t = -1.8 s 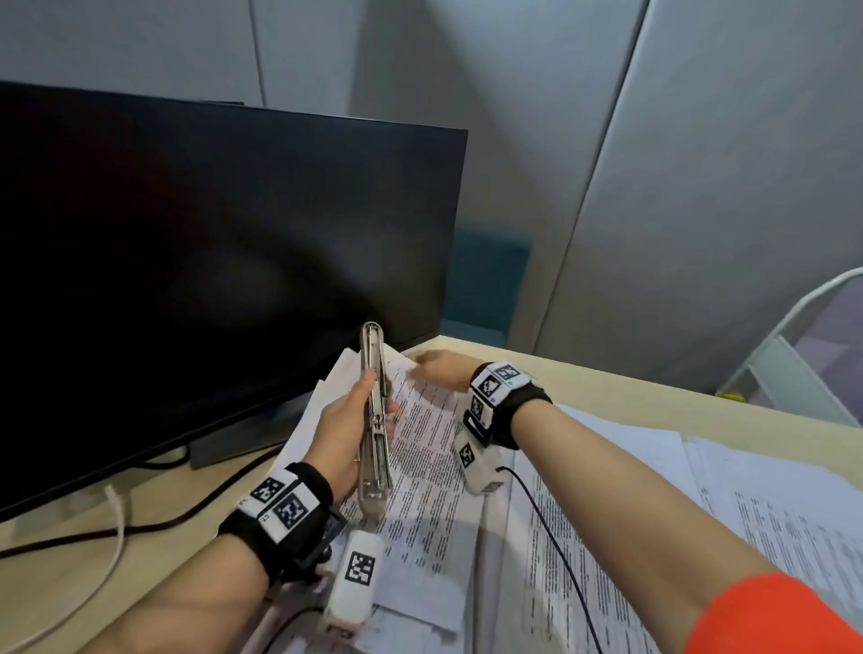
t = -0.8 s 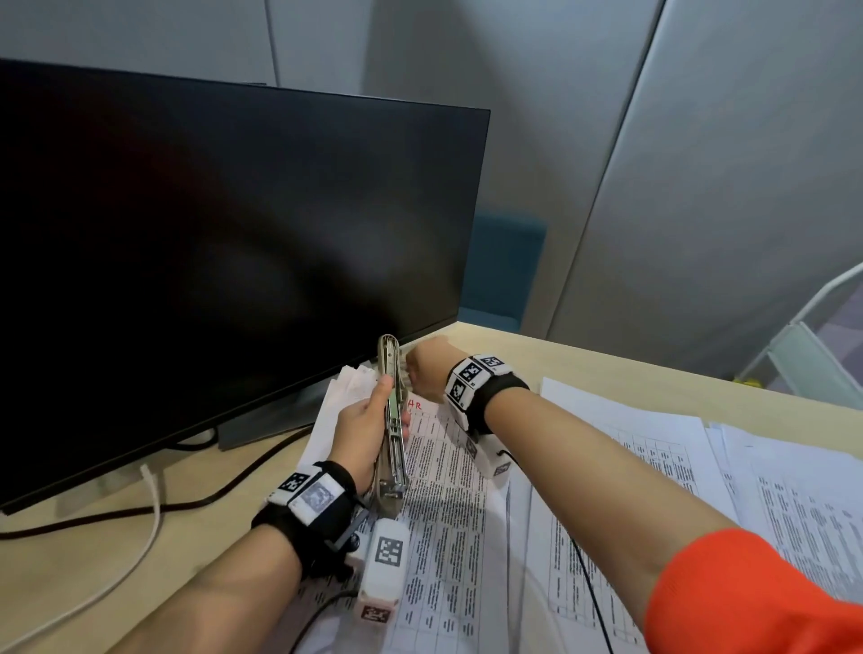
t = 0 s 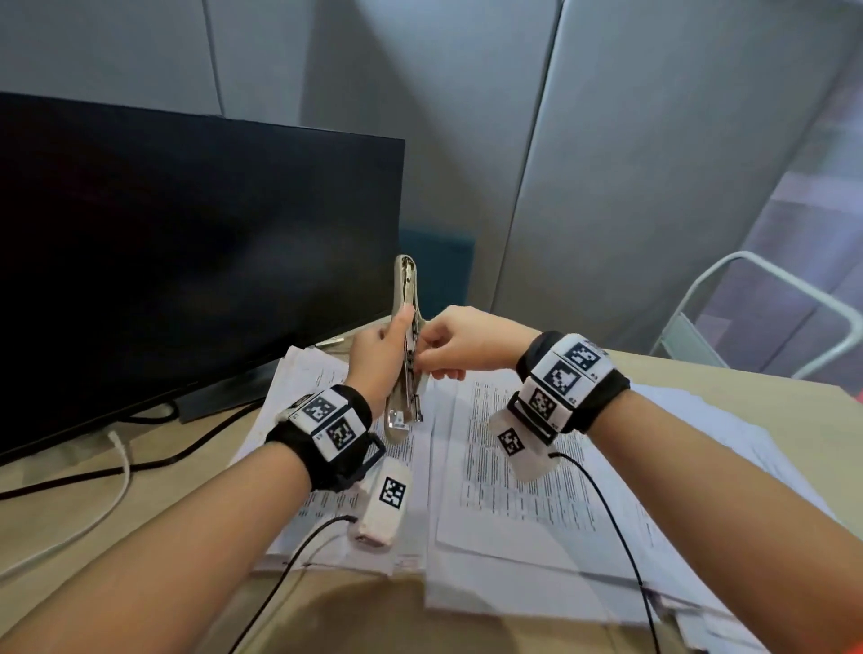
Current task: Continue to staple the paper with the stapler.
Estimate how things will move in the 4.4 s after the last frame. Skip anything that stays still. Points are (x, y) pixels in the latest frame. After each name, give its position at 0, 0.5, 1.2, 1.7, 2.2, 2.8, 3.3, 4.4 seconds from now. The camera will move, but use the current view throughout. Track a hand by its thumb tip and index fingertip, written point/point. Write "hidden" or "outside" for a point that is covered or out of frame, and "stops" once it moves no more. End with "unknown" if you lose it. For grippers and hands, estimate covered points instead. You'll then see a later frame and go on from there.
beige metal stapler: (405, 348) (490, 340) (540, 343) (520, 371) (554, 418) (668, 263) (696, 189) (594, 404)
strip of staples: (417, 376) (507, 367) hidden hidden hidden hidden hidden hidden
set of printed sheets: (519, 465) (519, 465) (519, 465) (519, 465) (500, 452) (562, 422) (645, 426) (768, 498)
left hand: (410, 303)/(422, 341) (501, 296)/(501, 337) (523, 302)/(550, 331) (488, 312)/(513, 325) (482, 370)/(457, 366) (534, 315)/(541, 305) (614, 282)/(606, 219) (473, 407)/(452, 399)
right hand: (420, 360)/(429, 373) (508, 341)/(517, 360) (597, 266)/(572, 269) (527, 367)/(520, 382) (552, 394)/(537, 411) (665, 247)/(657, 253) (687, 159)/(663, 207) (580, 380)/(580, 401)

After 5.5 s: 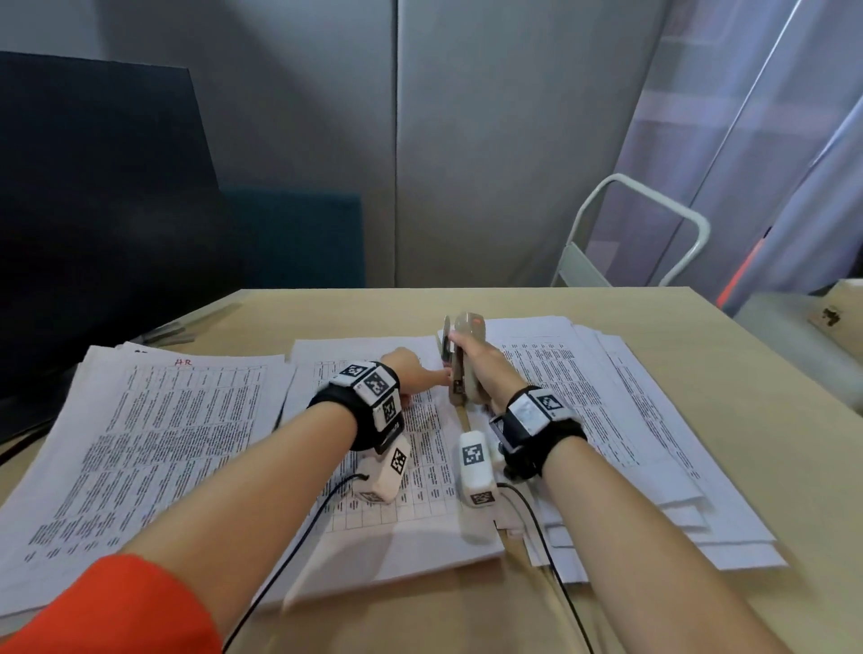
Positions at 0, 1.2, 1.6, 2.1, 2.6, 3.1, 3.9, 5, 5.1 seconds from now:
beige metal stapler: (465, 359) (491, 357) (492, 357) (441, 362) (474, 242) (534, 233) outside (502, 357) (502, 357)
set of printed sheets: (384, 452) (386, 456) (386, 457) (388, 458) (362, 315) (369, 251) (575, 287) (589, 410) (589, 410)
set of printed sheets: hidden hidden hidden hidden (377, 490) (377, 490) (377, 490) (377, 490) (398, 451)
left hand: (453, 376)/(418, 392) (453, 380)/(413, 379) (447, 378)/(417, 376) (412, 389)/(414, 379) (279, 250)/(289, 244) (291, 231)/(299, 239) (483, 183)/(488, 201) (458, 384)/(393, 359) (455, 379)/(401, 370)
right hand: (447, 330)/(442, 355) (498, 323)/(480, 342) (497, 325)/(479, 342) (409, 376)/(431, 356) (437, 263)/(446, 238) (488, 222)/(521, 209) outside (510, 317)/(498, 336) (511, 318)/(498, 337)

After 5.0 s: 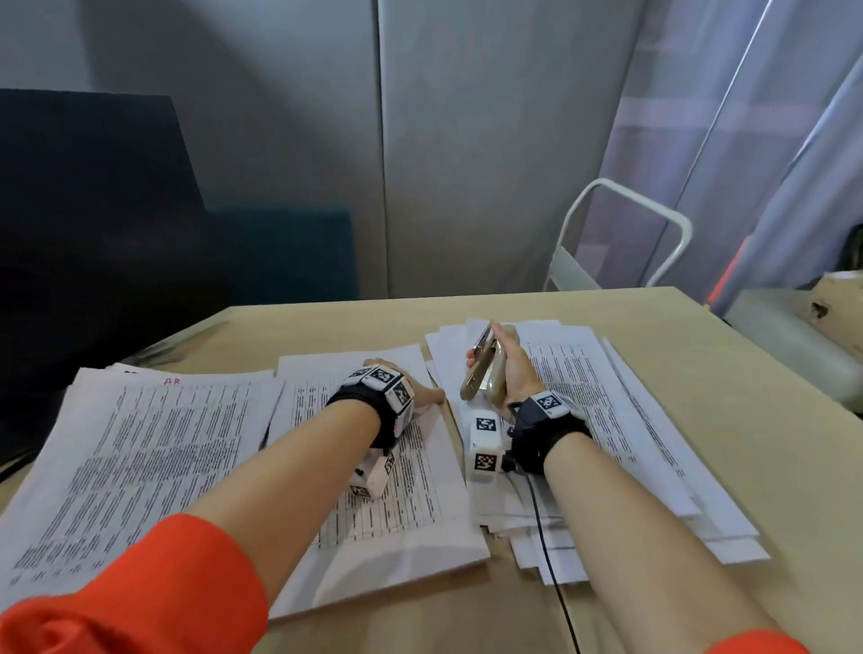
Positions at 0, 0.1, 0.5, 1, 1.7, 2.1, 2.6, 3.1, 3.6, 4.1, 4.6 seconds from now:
beige metal stapler: (487, 364) (487, 364) (488, 365) (490, 364) (490, 365) (485, 365) (431, 385) (440, 214) (538, 51) outside (549, 138)
set of printed sheets: (371, 465) (373, 460) (371, 461) (374, 462) (377, 459) (373, 462) (367, 444) (271, 172) (338, 206) (485, 213) (585, 398)
left hand: (445, 392)/(381, 370) (442, 388)/(390, 380) (434, 388)/(379, 372) (434, 386)/(385, 380) (445, 390)/(384, 381) (424, 376)/(387, 381) (334, 345)/(332, 345) (243, 164)/(257, 155) (320, 210)/(320, 241) (435, 180)/(422, 212) (516, 348)/(524, 330)
right hand: (494, 324)/(482, 343) (494, 325)/(482, 344) (494, 326)/(481, 344) (495, 326)/(479, 345) (497, 326)/(478, 346) (476, 330)/(470, 347) (393, 399)/(407, 389) (393, 212)/(417, 191) outside/(519, 15) outside (551, 82)/(548, 111)

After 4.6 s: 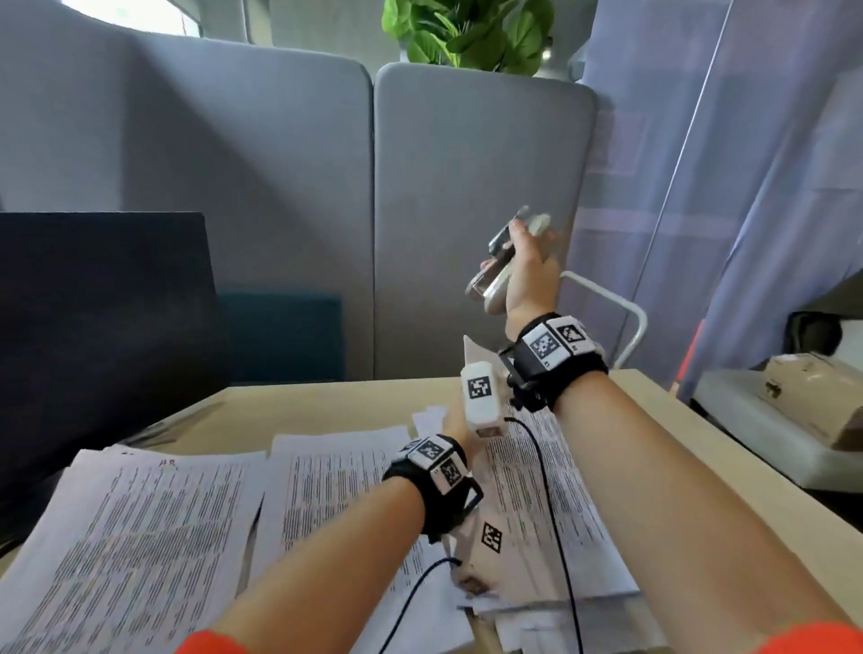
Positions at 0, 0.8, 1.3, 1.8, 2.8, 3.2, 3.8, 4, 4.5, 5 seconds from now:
beige metal stapler: (511, 262) (491, 435) (489, 435) (399, 445) (504, 187) (500, 168) (495, 325) (484, 393) (495, 436) (495, 437)
set of printed sheets: (539, 472) (536, 492) (536, 492) (536, 492) (536, 492) (536, 492) hidden hidden hidden hidden
set of printed sheets: (344, 519) (344, 519) (363, 532) (341, 512) (378, 374) (475, 391) (532, 503) (535, 491) stops
set of printed sheets: hidden hidden hidden hidden (358, 555) (358, 555) (358, 555) (358, 555) (358, 555) (367, 539)
left hand: (494, 429)/(500, 413) (434, 474)/(382, 448) (385, 466)/(381, 466) (349, 385)/(333, 404) (342, 329)/(353, 347) (414, 331)/(427, 346) (456, 436)/(454, 442) (417, 453)/(379, 440) (433, 471)/(387, 461) (413, 478)/(386, 476)
right hand: (510, 224)/(509, 244) (491, 401)/(482, 422) (485, 405)/(477, 422) (378, 446)/(375, 446) (497, 157)/(503, 167) (481, 145)/(477, 167) (491, 292)/(492, 307) (488, 362)/(486, 377) (502, 408)/(493, 421) (503, 409)/(494, 421)

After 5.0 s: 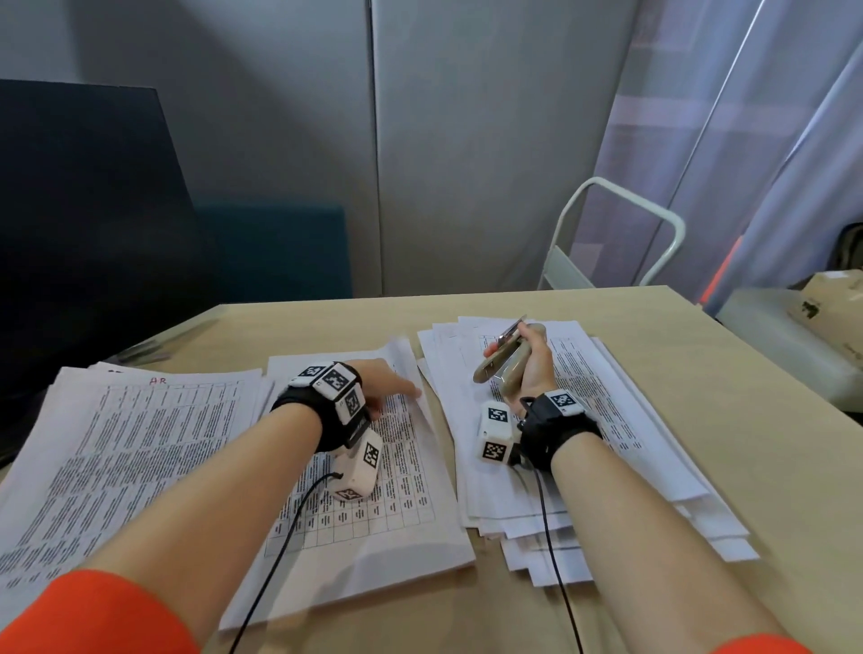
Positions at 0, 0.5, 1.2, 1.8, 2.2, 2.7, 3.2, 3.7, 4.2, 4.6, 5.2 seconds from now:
beige metal stapler: (508, 356) (507, 356) (501, 358) (414, 383) (434, 261) (485, 190) outside (592, 68) (446, 351) (420, 380) (421, 378)
set of printed sheets: (357, 465) (359, 462) (352, 473) (322, 473) (213, 299) (267, 229) hidden (575, 368) (553, 429) stops
set of printed sheets: hidden hidden hidden hidden (323, 497) (323, 497) (323, 497) (323, 497) (323, 497) (323, 497) (319, 473)
left hand: (418, 397)/(389, 394) (439, 392)/(381, 369) (394, 380)/(388, 381) (280, 360)/(274, 366) (224, 239)/(222, 225) (256, 225)/(270, 229) (390, 176)/(396, 191) (486, 305)/(484, 309) (335, 369)/(324, 373) (320, 418)/(296, 406) (313, 422)/(292, 407)
right hand: (518, 325)/(507, 339) (517, 325)/(506, 340) (503, 324)/(493, 338) (385, 385)/(395, 391) (397, 254)/(401, 255) (438, 163)/(465, 170) outside outside/(595, 32) (426, 318)/(434, 335) (389, 355)/(401, 378) (391, 352)/(399, 376)

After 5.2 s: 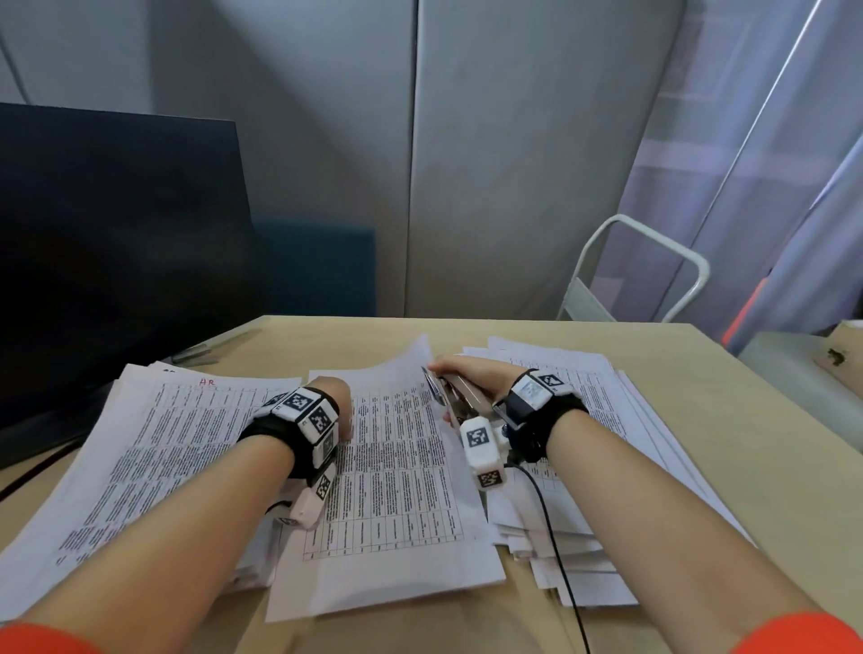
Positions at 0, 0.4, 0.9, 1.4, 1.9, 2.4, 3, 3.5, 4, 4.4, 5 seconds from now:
beige metal stapler: (456, 396) (448, 415) (435, 429) (430, 441) (496, 288) (532, 263) (618, 16) (662, 92) (465, 387) (451, 412) (440, 427)
set of printed sheets: (387, 472) (383, 483) (387, 489) (390, 484) (386, 307) (413, 293) (545, 332) (608, 391) (582, 434) stops
set of printed sheets: hidden hidden hidden hidden (385, 509) (385, 509) (385, 509) (385, 509) (385, 509) (391, 473) (393, 476)
left hand: (350, 432)/(330, 416) (354, 428)/(330, 419) (385, 388)/(382, 397) (370, 374)/(372, 384) (309, 256)/(313, 238) (341, 259)/(342, 264) (479, 228)/(469, 241) (544, 325)/(539, 314) (353, 415)/(340, 417) (342, 402)/(328, 409) (351, 398)/(329, 402)
right hand: (428, 371)/(436, 393) (411, 404)/(422, 414) (398, 423)/(406, 415) (392, 443)/(398, 434) (461, 264)/(447, 262) (499, 235)/(518, 227) outside (682, 11)/(670, 48) (434, 346)/(446, 373) (419, 381)/(433, 402) (412, 396)/(424, 408)

